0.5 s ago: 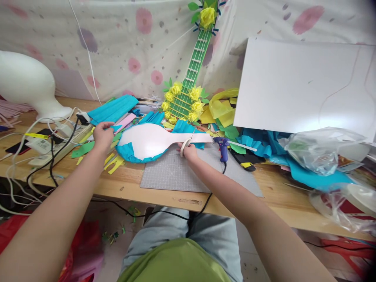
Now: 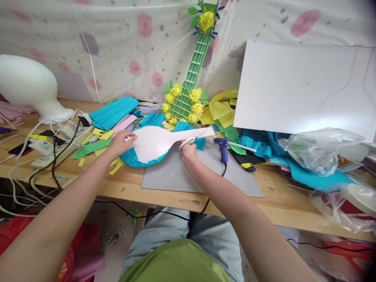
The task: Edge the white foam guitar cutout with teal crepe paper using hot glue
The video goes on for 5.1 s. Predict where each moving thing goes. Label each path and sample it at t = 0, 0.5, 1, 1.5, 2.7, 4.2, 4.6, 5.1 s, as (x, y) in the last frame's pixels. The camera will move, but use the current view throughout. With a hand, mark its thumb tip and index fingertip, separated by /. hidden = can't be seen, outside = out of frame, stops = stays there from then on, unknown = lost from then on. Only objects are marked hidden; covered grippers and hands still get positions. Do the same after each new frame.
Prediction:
white foam guitar cutout with teal edging: (154, 143) (160, 138) (162, 137) (162, 138) (166, 138) (171, 139) (172, 137) (175, 137)
white-handled scissors: (189, 142) (193, 128) (186, 156) (181, 159) (183, 164) (183, 168) stops
small teal crepe paper scrap: (120, 141) (122, 151) stops
left hand: (137, 138)/(136, 138) (158, 156)/(157, 156) (162, 158)/(163, 156) (162, 157)/(160, 156) (174, 157)/(172, 156) (167, 159)/(162, 156) (168, 157)/(161, 155) (172, 157)/(163, 152)
right hand: (179, 139)/(179, 138) (182, 128)/(187, 129) (188, 167)/(189, 154) (181, 169)/(181, 157) (182, 171)/(184, 161) (181, 177)/(186, 164) (177, 176)/(185, 165) (175, 174)/(185, 163)

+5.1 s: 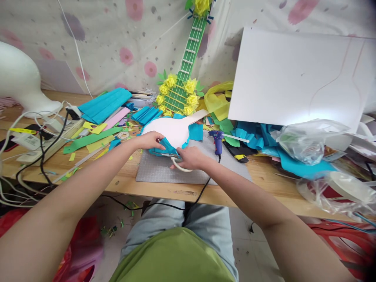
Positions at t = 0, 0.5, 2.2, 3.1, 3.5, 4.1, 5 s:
white foam guitar cutout with teal edging: (169, 129) (170, 130) (166, 136) (169, 135) (165, 133) (168, 132) (158, 124)
white-handled scissors: (177, 160) (177, 159) (189, 138) (202, 135) (205, 134) (201, 139) (201, 139)
blue hot glue gun: (217, 139) (217, 139) (217, 139) (217, 139) (217, 139) (217, 138) (215, 132)
larger teal crepe paper offcut: (167, 146) (168, 142) hidden (126, 122) stops
right hand: (169, 167)/(180, 156) (170, 167)/(181, 157) (187, 144)/(194, 145) (195, 145)/(199, 143) (201, 148)/(200, 145) (217, 143)/(223, 143) (207, 134)/(207, 135)

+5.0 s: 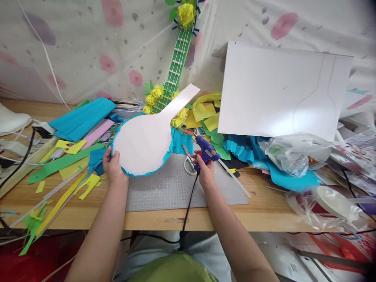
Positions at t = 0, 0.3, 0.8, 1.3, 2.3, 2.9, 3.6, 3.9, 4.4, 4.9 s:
white foam guitar cutout with teal edging: (145, 143) (135, 141) (149, 142) (157, 158) (163, 146) stops
blue hot glue gun: (206, 150) (183, 142) (191, 124) (188, 123) (169, 151) (164, 151) (169, 153) (171, 154) (176, 155) (181, 156)
left hand: (119, 151)/(110, 147) (113, 158)/(102, 156) (104, 146)/(105, 147) (134, 143)/(133, 147) (142, 165)/(151, 152) (143, 164)/(150, 148) stops
right hand: (198, 154)/(198, 153) (169, 148)/(175, 142) (179, 135)/(185, 128) (180, 135)/(184, 129) (167, 157)/(173, 159) (160, 157)/(166, 157) (166, 160)/(174, 161) (169, 161)/(178, 161) (173, 161)/(183, 162) (178, 162)/(189, 165)

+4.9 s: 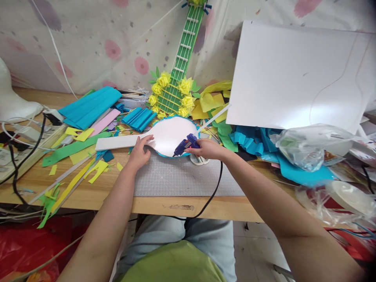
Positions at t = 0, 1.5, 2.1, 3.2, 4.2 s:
blue hot glue gun: (187, 144) (231, 138) (220, 145) stops
left hand: (147, 151)/(153, 136) (149, 150)/(150, 135) (150, 148)/(152, 142) (164, 154)/(164, 143) (166, 154)/(167, 140)
right hand: (184, 150)/(195, 154) (225, 139)/(223, 144) (216, 151)/(225, 150) (170, 155)/(174, 156) (172, 155)/(172, 154)

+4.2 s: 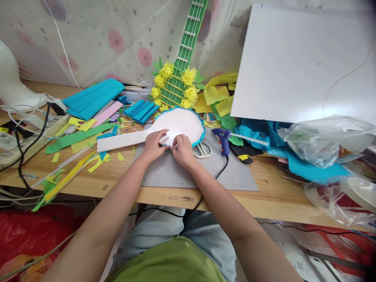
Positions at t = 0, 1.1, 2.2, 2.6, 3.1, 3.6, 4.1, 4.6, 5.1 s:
left hand: (167, 145)/(168, 131) (165, 142)/(166, 131) (149, 130)/(149, 139) (153, 133)/(153, 137) (168, 141)/(163, 133) (180, 152)/(178, 144) (180, 148)/(177, 146) (179, 146)/(179, 143) (178, 145)/(180, 142)
right hand: (173, 147)/(173, 145) (176, 146)/(173, 145) (168, 143)/(173, 141) (170, 139)/(172, 140) (181, 137)/(182, 135) (183, 150)/(185, 149) (184, 146)/(187, 148) (183, 146)/(185, 146) (186, 146)/(183, 145)

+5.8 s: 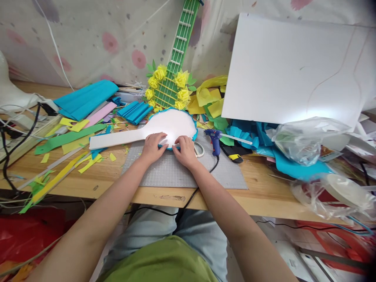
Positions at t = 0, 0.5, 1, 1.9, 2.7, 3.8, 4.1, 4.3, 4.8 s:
blue hot glue gun: (214, 139) (214, 139) (214, 139) (214, 139) (214, 139) (215, 137) (225, 128) (198, 130) (186, 131)
left hand: (166, 144)/(167, 137) (168, 146)/(169, 137) (169, 143)/(170, 136) (169, 144)/(167, 138) (172, 153)/(175, 141) (173, 149)/(175, 142) (169, 152)/(172, 142) (171, 152)/(171, 141) (159, 141)/(162, 137)
right hand: (175, 146)/(175, 144) (173, 146)/(174, 143) (174, 145)/(174, 143) (180, 143)/(180, 141) (176, 150)/(177, 151) (209, 141)/(217, 141) (218, 130)/(219, 132) (197, 135)/(202, 139) (182, 135)/(194, 136)

